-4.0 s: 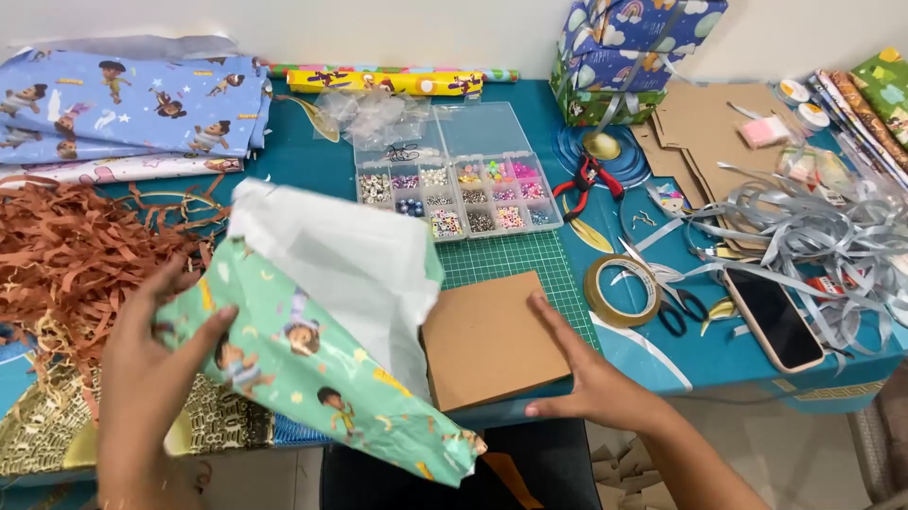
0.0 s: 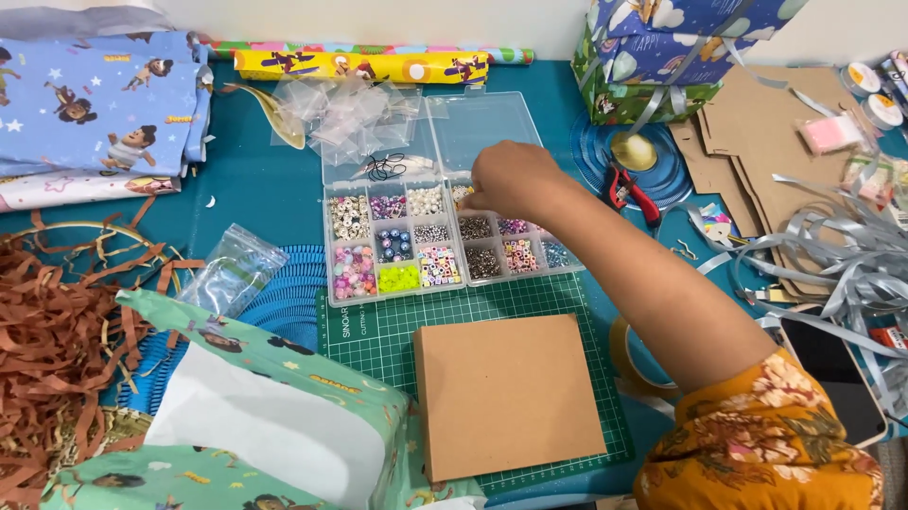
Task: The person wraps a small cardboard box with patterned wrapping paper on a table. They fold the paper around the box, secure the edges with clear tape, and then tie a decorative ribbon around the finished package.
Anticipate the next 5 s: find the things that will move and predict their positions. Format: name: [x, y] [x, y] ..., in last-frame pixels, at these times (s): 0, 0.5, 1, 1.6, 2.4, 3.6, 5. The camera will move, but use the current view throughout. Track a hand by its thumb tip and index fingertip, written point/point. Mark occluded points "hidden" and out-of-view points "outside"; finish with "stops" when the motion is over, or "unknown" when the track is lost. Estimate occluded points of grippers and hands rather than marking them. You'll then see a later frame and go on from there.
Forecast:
green patterned wrapping paper: hidden hidden [273, 415] [237, 483] outside [455, 484] [468, 440]
small brown cardboard box: [511, 397] [511, 397] [511, 397] [547, 395] outside [487, 423] [471, 347]
right hand: [475, 202]/[490, 202] [505, 178]/[520, 177] outside/[544, 339] outside/[623, 445] outside outside/[535, 448] [505, 426]/[506, 365]

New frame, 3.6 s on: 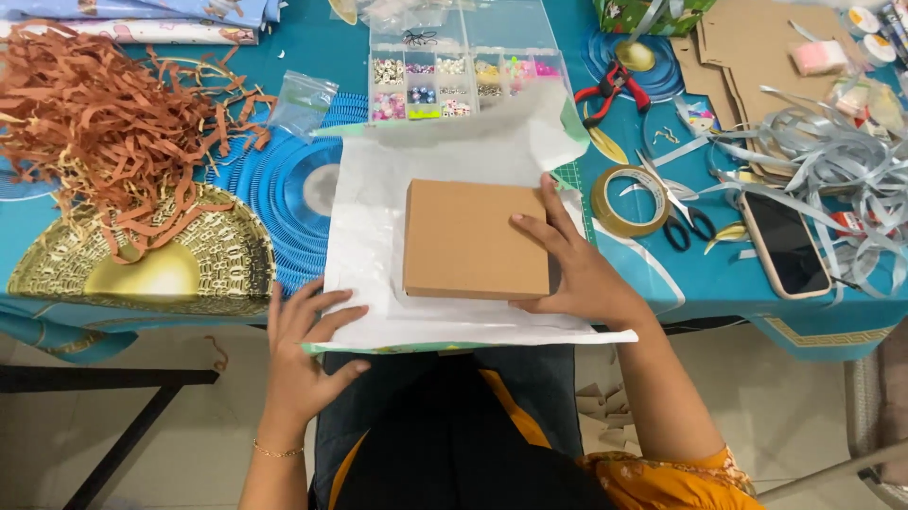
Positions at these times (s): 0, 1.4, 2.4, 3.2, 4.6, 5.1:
green patterned wrapping paper: [447, 234] [459, 204] [458, 192] stops
small brown cardboard box: [478, 239] [471, 169] hidden hidden hidden hidden
left hand: [377, 356]/[366, 312] [486, 277]/[481, 205] [495, 210]/[468, 151] [470, 257]/[460, 216] [415, 229]/[428, 220] [419, 230]/[438, 221]
right hand: [511, 310]/[511, 216] [488, 182]/[496, 166] [538, 126]/[542, 102] [552, 219]/[535, 211] [525, 243]/[522, 230] [509, 247]/[503, 230]

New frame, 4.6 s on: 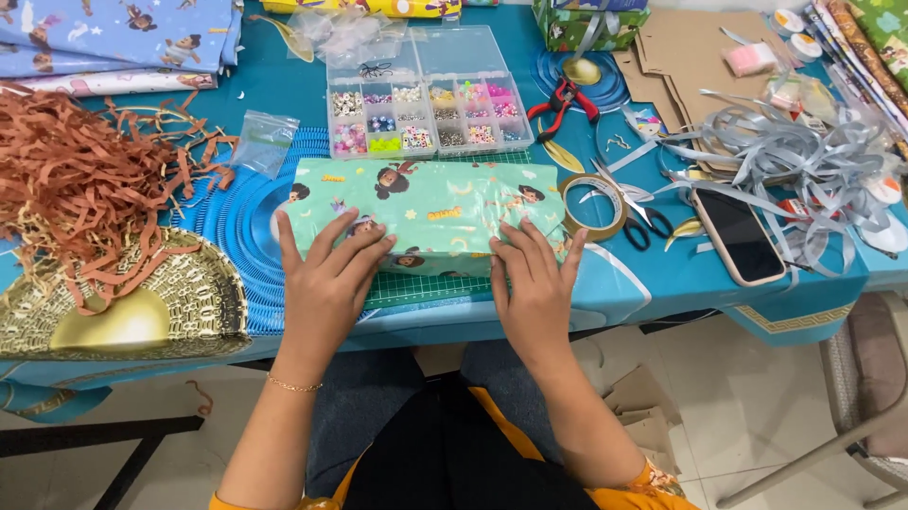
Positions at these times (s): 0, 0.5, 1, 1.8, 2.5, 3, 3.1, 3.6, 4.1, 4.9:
green patterned wrapping paper: [426, 213] [428, 211] [428, 213] [429, 218] [435, 254] [449, 246] [438, 240] [397, 207] [407, 202] [405, 208]
roll of clear tape: [590, 207] [590, 207] [590, 207] [590, 207] [590, 207] [590, 207] [590, 207] [590, 207] [621, 196] [545, 267]
left hand: [386, 250]/[397, 239] [390, 250]/[407, 240] [386, 251]/[408, 241] [388, 267]/[407, 257] [395, 250]/[385, 221] [482, 333]/[472, 304] [485, 321]/[473, 287] [441, 254]/[438, 224] [459, 255]/[441, 204] [515, 275]/[499, 246]
right hand: [494, 254]/[489, 242] [479, 259]/[471, 243] [559, 199]/[556, 198] [477, 302]/[481, 261] [475, 267]/[490, 247] [462, 215]/[447, 184] [448, 207]/[429, 180] [605, 210]/[601, 187] [603, 237]/[601, 226] [553, 321]/[539, 304]

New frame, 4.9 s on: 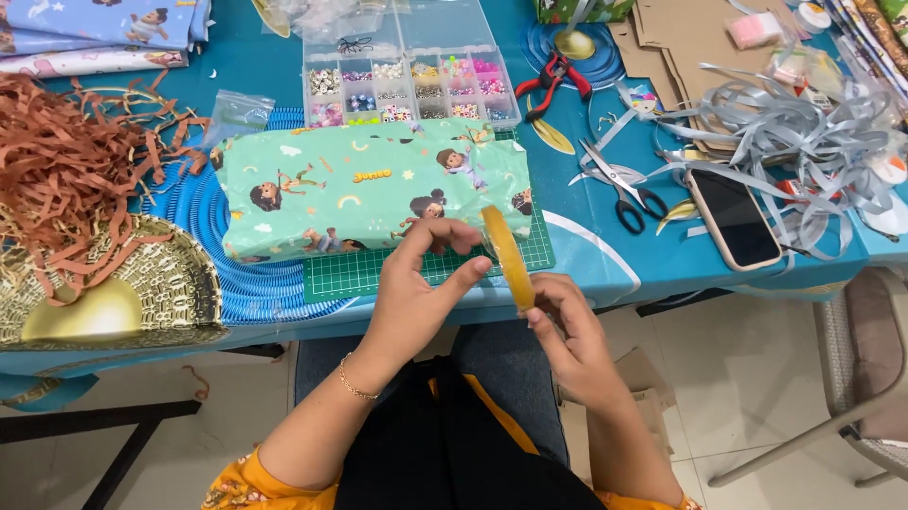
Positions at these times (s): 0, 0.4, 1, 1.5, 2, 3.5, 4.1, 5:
roll of clear tape: [506, 256] [509, 258] [481, 295] [469, 297] [437, 298] [464, 300] [454, 303] [610, 241]
black-handled scissors: [624, 190] [624, 190] [624, 190] [624, 190] [623, 193] [616, 207] [635, 205] [635, 205]
left hand: [491, 262]/[476, 231] [485, 251]/[472, 242] [458, 252]/[465, 252] [460, 224]/[464, 212] [474, 234]/[484, 196] [466, 256]/[484, 171] [453, 285]/[449, 206] [426, 317]/[377, 254]
right hand: [534, 309]/[520, 291] [528, 311]/[519, 292] [494, 324]/[489, 318] [532, 265]/[509, 258] [626, 225]/[639, 205] [633, 234]/[629, 202] [467, 309]/[457, 311] [589, 264]/[599, 255]

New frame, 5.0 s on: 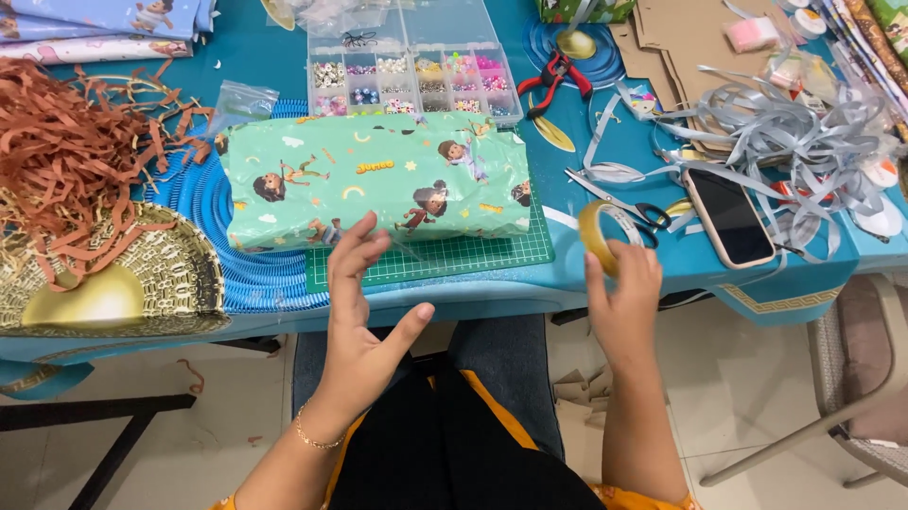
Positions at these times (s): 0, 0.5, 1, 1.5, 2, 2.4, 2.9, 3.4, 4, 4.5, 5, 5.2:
piece of clear tape: [386, 238] [431, 262] [463, 110] [416, 103] [399, 111] [402, 105] [396, 121] [395, 106] [393, 111] [391, 111] [392, 107] [397, 106]
left hand: [434, 304]/[387, 241] [445, 302]/[422, 253] [383, 152]/[368, 105] [371, 139]/[365, 115] [379, 164]/[377, 144] [372, 146]/[371, 130] [373, 161]/[379, 145] [373, 154]/[375, 132] [303, 105]/[308, 117] [351, 139]/[351, 134] [377, 175]/[372, 135] [406, 206]/[383, 133]
right hand: [592, 257]/[602, 250] [451, 278]/[448, 273] [467, 136]/[460, 86] [422, 135]/[413, 80] [426, 142]/[390, 83] [426, 132]/[397, 82] [431, 146]/[389, 100] [420, 133]/[387, 85] [412, 142]/[386, 88] [408, 138]/[388, 88] stops

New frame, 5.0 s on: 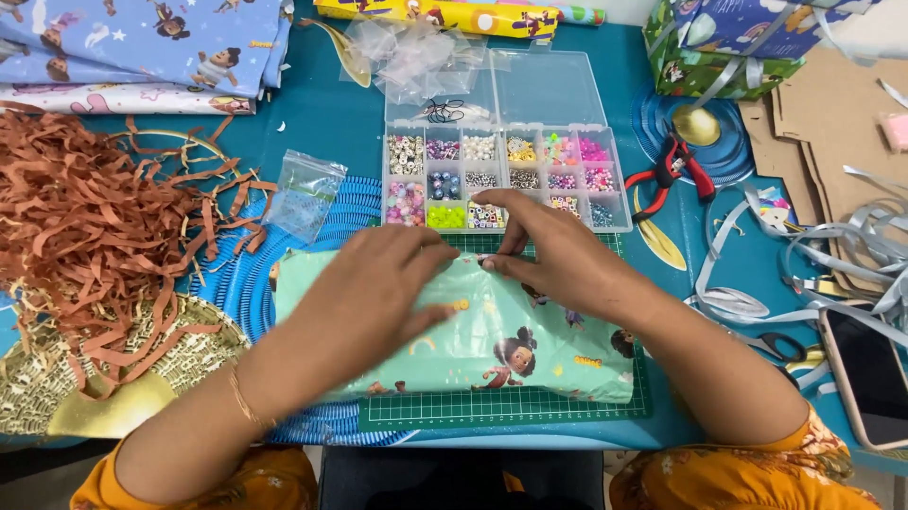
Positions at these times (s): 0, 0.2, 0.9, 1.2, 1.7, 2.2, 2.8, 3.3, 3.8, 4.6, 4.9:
green patterned wrapping paper: [454, 326] [445, 312] [442, 312] [441, 312] [441, 312] [441, 312] [442, 311] [448, 310] [442, 312] [483, 218] [477, 230]
piece of clear tape: [478, 229] [484, 226] [482, 245] [474, 248] [473, 248] [487, 251] [488, 251] hidden hidden hidden hidden
left hand: [451, 318]/[451, 263] [481, 355]/[464, 262] [483, 356]/[461, 258] [482, 358]/[460, 258] [483, 359]/[463, 257] [483, 359]/[464, 257] [486, 361]/[457, 258] [368, 242]/[365, 157] [296, 446]/[236, 399] [450, 311]/[394, 175] [436, 299]/[399, 178]
right hand: [495, 269]/[479, 202] [492, 261]/[477, 197] [488, 247]/[480, 237] [479, 257]/[474, 248] [477, 257]/[478, 253] [501, 263]/[502, 258] [511, 269]/[502, 258] [451, 398]/[448, 244] [458, 389]/[445, 240] [544, 290]/[582, 167] [552, 307]/[549, 222]

